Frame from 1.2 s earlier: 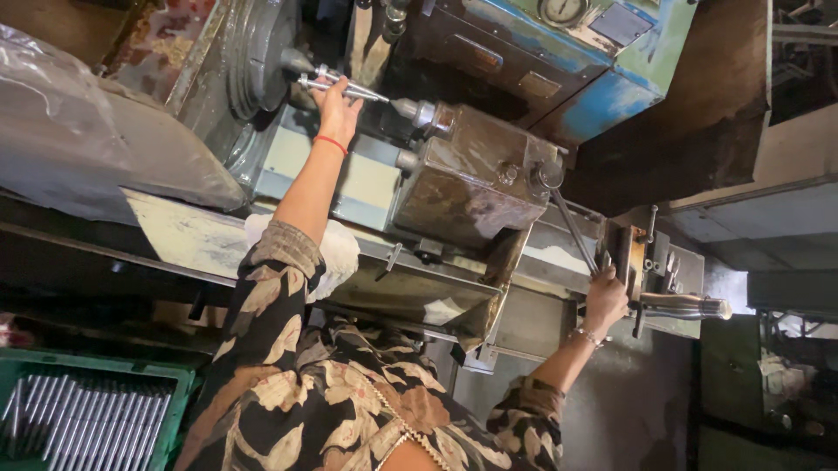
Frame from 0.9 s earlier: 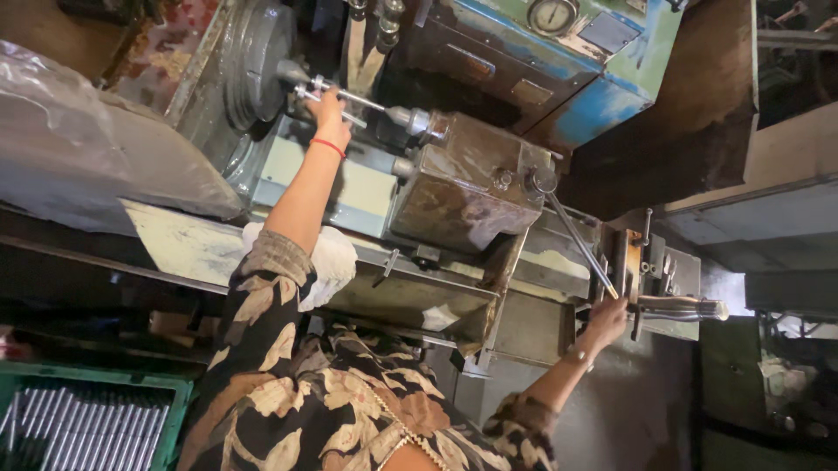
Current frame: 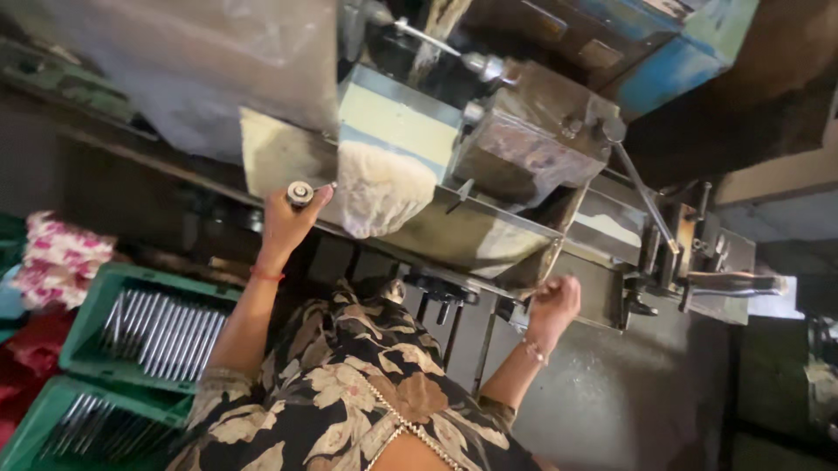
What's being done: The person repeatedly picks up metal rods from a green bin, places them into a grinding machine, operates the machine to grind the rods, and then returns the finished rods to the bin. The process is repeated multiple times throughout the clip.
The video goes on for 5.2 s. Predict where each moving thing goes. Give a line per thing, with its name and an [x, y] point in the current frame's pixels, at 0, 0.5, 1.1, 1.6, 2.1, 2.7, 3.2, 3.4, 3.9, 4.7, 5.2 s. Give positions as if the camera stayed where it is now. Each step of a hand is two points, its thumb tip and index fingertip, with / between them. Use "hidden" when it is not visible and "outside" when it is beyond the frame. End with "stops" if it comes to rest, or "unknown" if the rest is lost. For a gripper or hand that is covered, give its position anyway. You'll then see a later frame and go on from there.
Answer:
shiny metal rod: [300, 196] [267, 230] [220, 285] [210, 299] [120, 341] hidden hidden hidden hidden hidden hidden
shiny metal rod: hidden hidden hidden hidden hidden hidden [112, 438] [126, 366] [233, 343] [214, 402] [235, 378]
small metal ring clamp: [300, 192] [269, 225] [229, 272] [205, 273] [291, 287] [321, 328] [310, 331] [272, 332] [238, 330] [234, 344] [250, 358]
left hand: [331, 188]/[318, 196] [288, 209]/[284, 231] [249, 249]/[237, 274] [215, 315]/[225, 310] [122, 343]/[120, 329] [167, 432]/[169, 428] [120, 419]/[121, 415] [133, 384]/[142, 375] [243, 336]/[237, 316] [250, 351]/[246, 351] [271, 372]/[262, 367]
right hand: [556, 277]/[553, 280] [318, 218]/[318, 236] [278, 249]/[269, 244] [239, 276]/[235, 271] [319, 299]/[316, 292] [340, 339]/[341, 330] [328, 342]/[330, 333] [294, 339]/[296, 328] [274, 341]/[270, 329] [275, 350]/[289, 344] [294, 368]/[300, 354]

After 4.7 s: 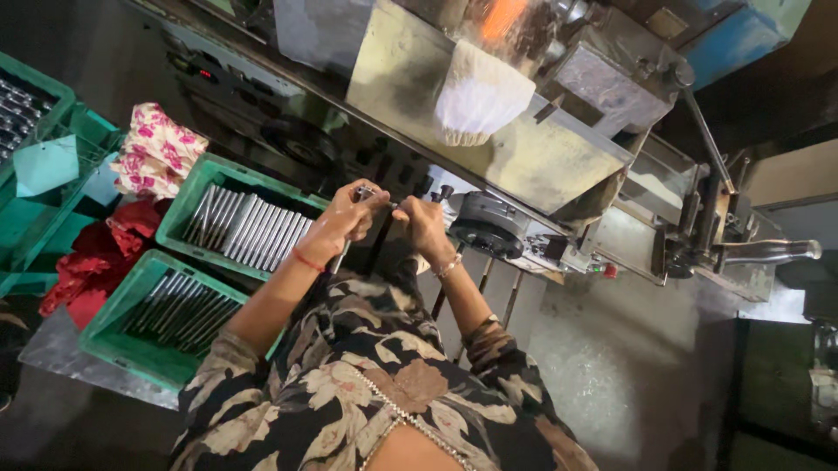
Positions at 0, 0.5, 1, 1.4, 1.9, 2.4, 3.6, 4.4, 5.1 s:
shiny metal rod: [347, 237] [379, 207] [387, 212] [383, 212] [359, 256] [314, 219] [540, 12] [530, 18] [535, 12]
small metal ring clamp: [364, 194] [385, 199] [394, 202] [389, 203] [372, 218] [297, 190] outside hidden hidden
steel tailstock lever: [708, 140] [708, 140] [708, 140] [708, 140] [708, 140] [708, 140] [697, 136] [695, 139] [690, 143]
left hand: [386, 193]/[378, 197] [412, 204]/[400, 203] [412, 210]/[404, 209] [413, 209]/[403, 214] [383, 215]/[380, 221] [295, 168]/[295, 193] outside outside outside
right hand: [393, 209]/[403, 209] [418, 216]/[418, 212] [413, 246]/[407, 251] [417, 238]/[407, 252] [393, 234]/[405, 240] [428, 228]/[434, 233] [746, 152]/[735, 163] [750, 157]/[731, 171] [738, 163]/[719, 179]

